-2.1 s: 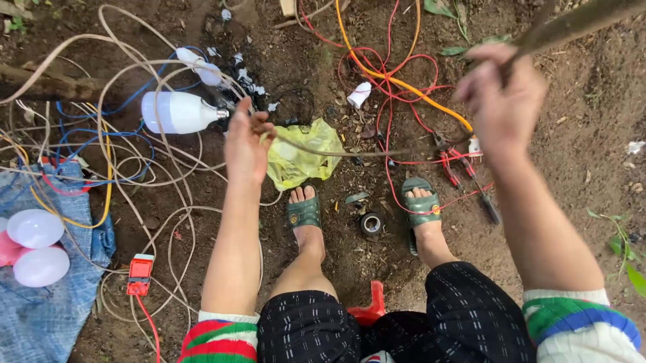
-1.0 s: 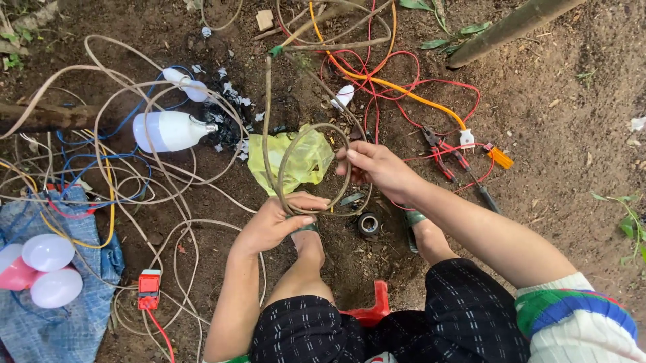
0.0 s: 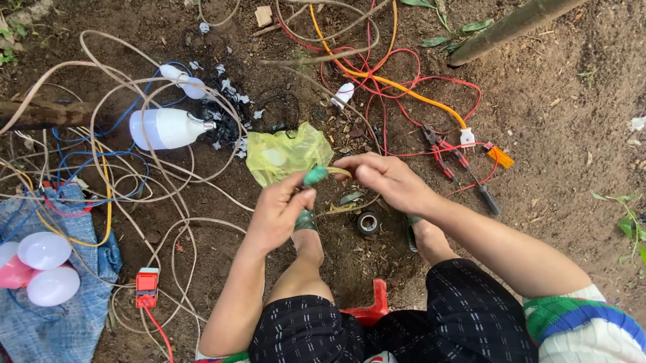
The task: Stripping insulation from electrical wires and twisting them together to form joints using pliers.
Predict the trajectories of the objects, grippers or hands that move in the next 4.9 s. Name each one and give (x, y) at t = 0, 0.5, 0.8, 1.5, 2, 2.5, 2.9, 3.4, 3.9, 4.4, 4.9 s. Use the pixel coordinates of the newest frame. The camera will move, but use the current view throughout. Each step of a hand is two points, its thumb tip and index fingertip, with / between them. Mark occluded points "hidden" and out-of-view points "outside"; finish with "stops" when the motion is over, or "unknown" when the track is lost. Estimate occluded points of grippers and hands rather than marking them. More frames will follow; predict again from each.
thick brown cable: (301, 192) (336, 200) (328, 200) (313, 176) (313, 174) (312, 174) (305, 172) (315, 177) (318, 180) (315, 178) (316, 184)
red-handled pliers: (443, 151) (443, 151) (443, 151) (436, 144) (449, 177) (375, 208) (373, 194) (367, 201) (366, 202) (366, 204) (368, 212)
thin wire with green-taped end: (315, 176) (351, 194) (347, 192) (324, 156) (323, 156) (324, 154) (322, 165) (329, 156) (349, 171) (349, 171) (353, 182)
left hand: (308, 192)/(322, 180) (336, 197)/(341, 210) (333, 197)/(337, 211) (316, 180)/(324, 172) (312, 179)/(316, 168) (312, 177)/(318, 169) (308, 179)/(313, 175) (318, 177)/(322, 168) (333, 193)/(334, 190) (335, 194)/(336, 191) (342, 202)/(347, 200)
right hand: (355, 168)/(336, 164) (353, 196)/(348, 193) (353, 201)/(344, 167) (432, 171)/(447, 159) (444, 187)/(452, 182) (390, 233)/(366, 224) (388, 232)/(361, 209) (386, 242)/(356, 221) (380, 242)/(350, 221) (381, 238)/(359, 227) (366, 233)/(354, 235)

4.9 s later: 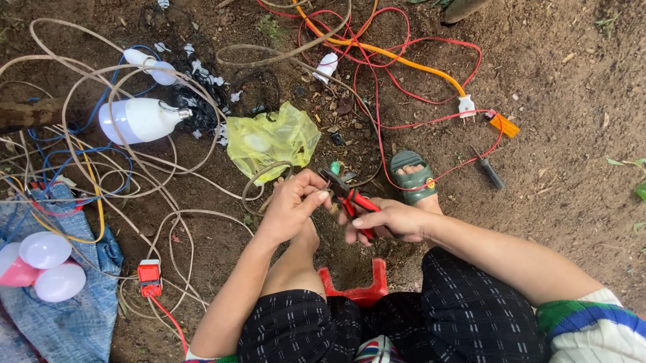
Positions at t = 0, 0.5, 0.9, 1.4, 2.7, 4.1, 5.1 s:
thick brown cable: (295, 173) (282, 173) (244, 180) (282, 178) (278, 135) (307, 171) (330, 195)
red-handled pliers: (353, 201) (368, 183) (362, 217) (366, 207) (378, 176) (361, 196) (364, 209)
thin wire with green-taped end: (335, 168) (349, 155) (328, 195) hidden (372, 148) stops
left hand: (325, 191)/(329, 188) (306, 180)/(312, 175) (338, 169)/(322, 135) (278, 166)/(283, 162) (268, 148)/(278, 146) (327, 191)/(331, 207) (336, 219)/(340, 234)
right hand: (351, 223)/(341, 224) (363, 201)/(368, 200) (364, 241)/(361, 247) (367, 234)/(354, 228) (373, 208)/(377, 196) (367, 213)/(360, 205) (372, 211)/(363, 211)

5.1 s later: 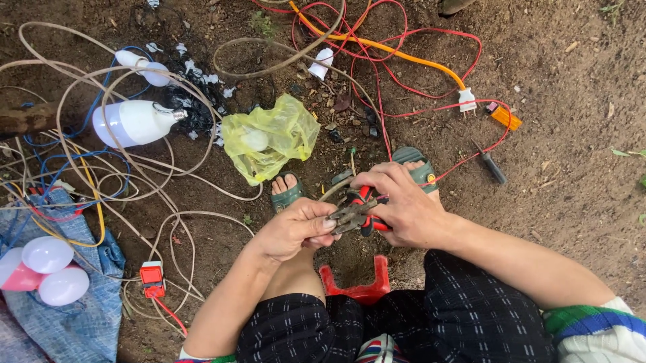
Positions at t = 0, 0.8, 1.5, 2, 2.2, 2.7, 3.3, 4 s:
thick brown cable: (328, 197) (324, 189) (350, 260) (345, 250) (339, 240) (348, 197) (327, 197) (323, 172)
red-handled pliers: (363, 210) (364, 187) (364, 212) (369, 210) (369, 202) (373, 196) (369, 190) (411, 154)
left hand: (335, 221)/(339, 237) (317, 198)/(331, 202) (338, 237)/(341, 256) (341, 230)/(341, 247) (333, 211)/(338, 229) (337, 202)/(346, 208) (333, 186)/(331, 190) (320, 181)/(328, 177)
right hand: (372, 211)/(362, 212) (373, 199)/(362, 191) (376, 206)/(350, 207) (368, 206)/(375, 203) (369, 199)/(374, 199) (377, 202)/(379, 206) (378, 214)/(361, 194) (424, 161)/(420, 157)

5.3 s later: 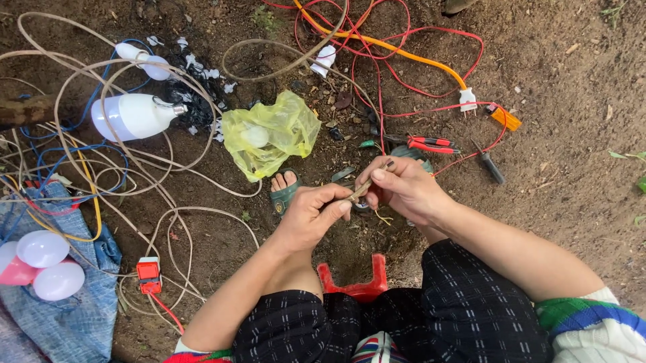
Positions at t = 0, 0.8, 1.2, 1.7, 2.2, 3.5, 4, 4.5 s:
thick brown cable: (355, 196) (357, 199) (345, 191) (308, 153) (287, 152) (324, 172) (320, 158) (334, 173)
red-handled pliers: (424, 143) (424, 143) (424, 143) (416, 142) (426, 139) (385, 184) stops
left hand: (350, 202)/(356, 207) (349, 206)/(354, 213) (341, 196)/(348, 198) (306, 165)/(308, 160) (284, 163)/(296, 162) (324, 184)/(333, 182) (320, 170)/(329, 167) (332, 182)/(337, 181)
right hand: (372, 171)/(361, 181) (369, 175)/(361, 191) (351, 201)/(355, 194) (421, 161)/(427, 149) (429, 158)/(431, 150) (392, 211)/(375, 188) (395, 203)/(379, 186) (399, 206)/(384, 188)

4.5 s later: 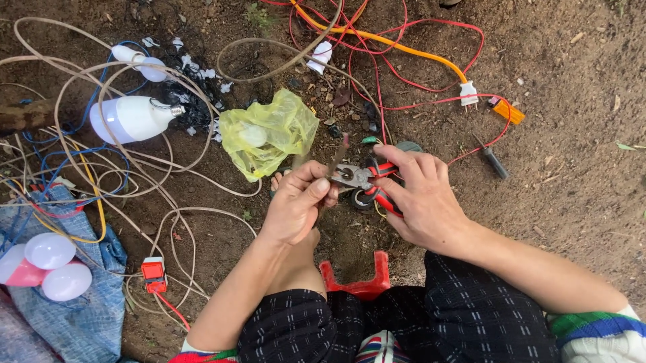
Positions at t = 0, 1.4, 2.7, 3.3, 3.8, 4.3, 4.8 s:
thick brown cable: (329, 173) (303, 175) (313, 178) (308, 194) (309, 199) (313, 203) (308, 188)
red-handled pliers: (376, 182) (362, 188) (404, 152) (391, 172) (386, 179) (386, 189) (412, 156)
left hand: (327, 182)/(333, 181) (326, 184)/(326, 185) (313, 184)/(323, 182) (311, 197)/(319, 196) (311, 207)/(320, 199) (313, 207)/(323, 203) (307, 191)/(317, 185)
right hand: (396, 205)/(380, 187) (382, 207)/(379, 196) (427, 188)/(418, 158) (422, 186)/(402, 172) (414, 185)/(403, 174) (406, 190)/(401, 183) (419, 174)/(422, 166)

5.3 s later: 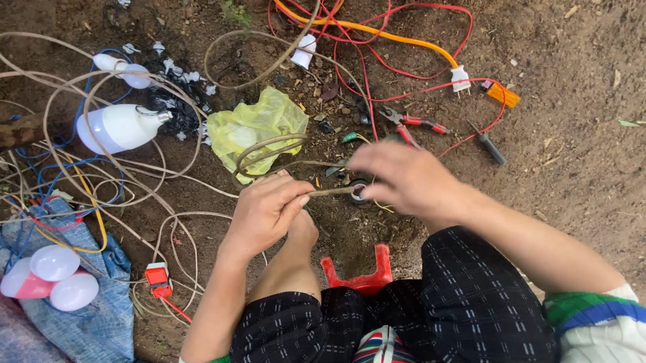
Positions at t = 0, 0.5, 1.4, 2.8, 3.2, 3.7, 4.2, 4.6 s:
thick brown cable: (308, 192) (320, 201) (312, 177) (335, 157) (297, 182) (322, 181) (321, 182) (312, 171)
left hand: (307, 196)/(314, 190) (318, 203)/(320, 196) (350, 237)/(339, 199) (331, 217)/(345, 198) (341, 227)/(319, 225) (345, 243)/(334, 246) (348, 234)/(338, 245) (332, 201)/(342, 211)
right hand: (360, 193)/(349, 167) (363, 226)/(362, 240) (344, 225)/(346, 235) (340, 226)/(339, 228) (333, 230)/(331, 232) (345, 251)/(360, 260) (351, 242)/(362, 258) (350, 209)/(348, 226)

